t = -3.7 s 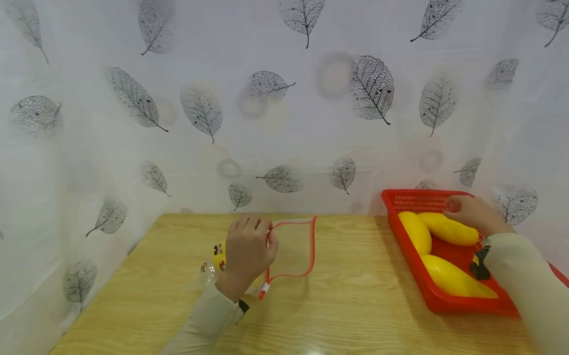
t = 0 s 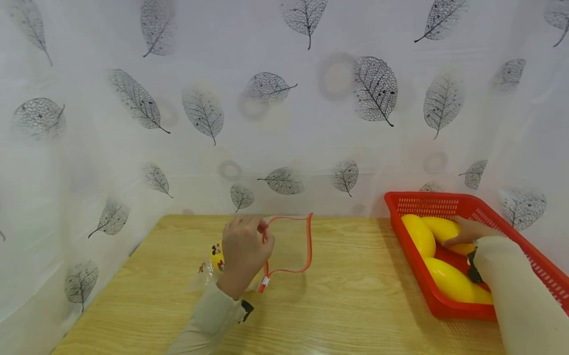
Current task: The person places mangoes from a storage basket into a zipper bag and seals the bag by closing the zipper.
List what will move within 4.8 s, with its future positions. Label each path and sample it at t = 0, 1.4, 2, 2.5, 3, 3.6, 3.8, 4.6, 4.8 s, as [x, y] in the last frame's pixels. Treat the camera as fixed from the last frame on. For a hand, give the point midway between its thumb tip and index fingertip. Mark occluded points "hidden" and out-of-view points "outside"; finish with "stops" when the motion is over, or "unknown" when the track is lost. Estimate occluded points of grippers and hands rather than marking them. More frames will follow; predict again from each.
yellow mango: [451, 235] hidden [448, 232] [448, 232] [448, 232] [448, 231] [448, 230] [449, 225] [452, 223]

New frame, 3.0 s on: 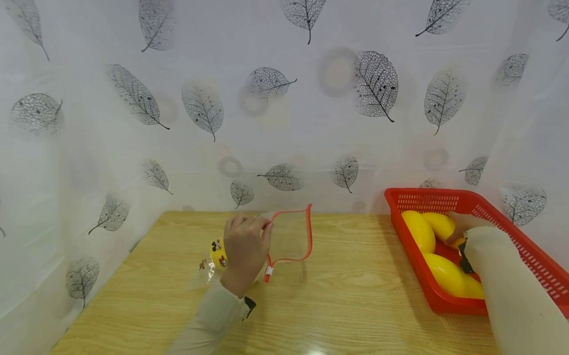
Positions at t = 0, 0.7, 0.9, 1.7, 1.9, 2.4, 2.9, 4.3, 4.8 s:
yellow mango: [448, 229] [448, 228] [448, 226] [449, 221] [452, 220] [459, 217] [461, 213] [429, 187] [405, 186]
left hand: [270, 223] [270, 225] [269, 226] [262, 232] [262, 232] [266, 230] [265, 229] [265, 227] [264, 224]

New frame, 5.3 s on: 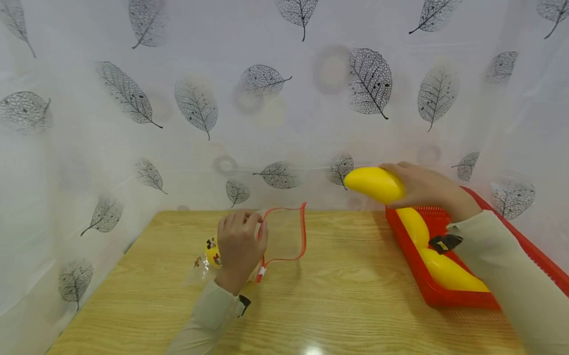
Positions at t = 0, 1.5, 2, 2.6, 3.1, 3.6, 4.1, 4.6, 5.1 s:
yellow mango: [378, 185] [335, 203] [329, 210] [324, 217] [316, 226] [307, 235] [304, 241] [304, 245] [297, 247]
right hand: [383, 187] [343, 205] [337, 210] [331, 218] [323, 227] [313, 234] [307, 239] [308, 243] [301, 250]

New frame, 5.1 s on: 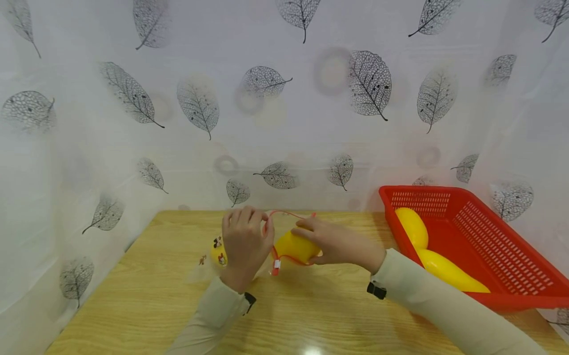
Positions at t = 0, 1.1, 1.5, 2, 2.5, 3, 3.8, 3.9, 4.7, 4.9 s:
clear zipper bag with red zip: [261, 245] [261, 246] [259, 245] [258, 242] [259, 238] [258, 225] [260, 239] [261, 240] [267, 240] [267, 242]
yellow mango: [296, 247] [284, 252] [277, 250] [272, 248] [266, 239] [256, 227] [257, 237] [258, 238] hidden hidden
left hand: [265, 219] [263, 220] [261, 228] [267, 249] [249, 231] [234, 204] [249, 229] [255, 234] [270, 223] [272, 227]
right hand: [300, 249] [307, 224] [303, 215] [301, 208] [302, 197] [301, 188] [300, 192] [301, 193] [304, 197] [305, 197]

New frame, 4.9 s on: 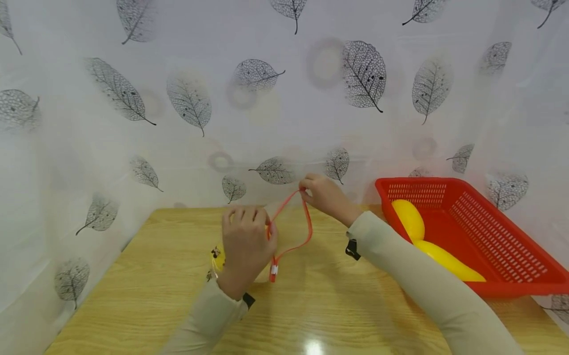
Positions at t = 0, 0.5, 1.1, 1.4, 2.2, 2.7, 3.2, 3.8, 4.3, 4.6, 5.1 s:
left hand: [267, 224] [270, 228] [268, 238] [268, 233] stops
right hand: [300, 192] [300, 196] [301, 196] [301, 196] [307, 197] [331, 188] [367, 173] [391, 179] [401, 192] [401, 199] [398, 205]

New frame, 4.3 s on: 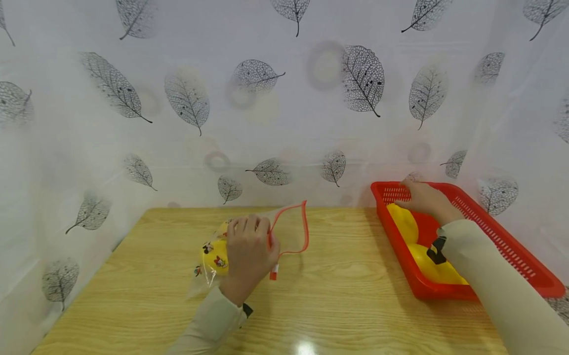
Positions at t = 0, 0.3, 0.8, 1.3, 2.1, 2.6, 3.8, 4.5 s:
yellow mango: [404, 224] [404, 224] [404, 223] [404, 223] [405, 224] [409, 223] [413, 224] [416, 224]
right hand: [396, 195] [397, 202] [394, 208] [392, 212] [391, 214] [394, 215] [405, 222] [406, 221]

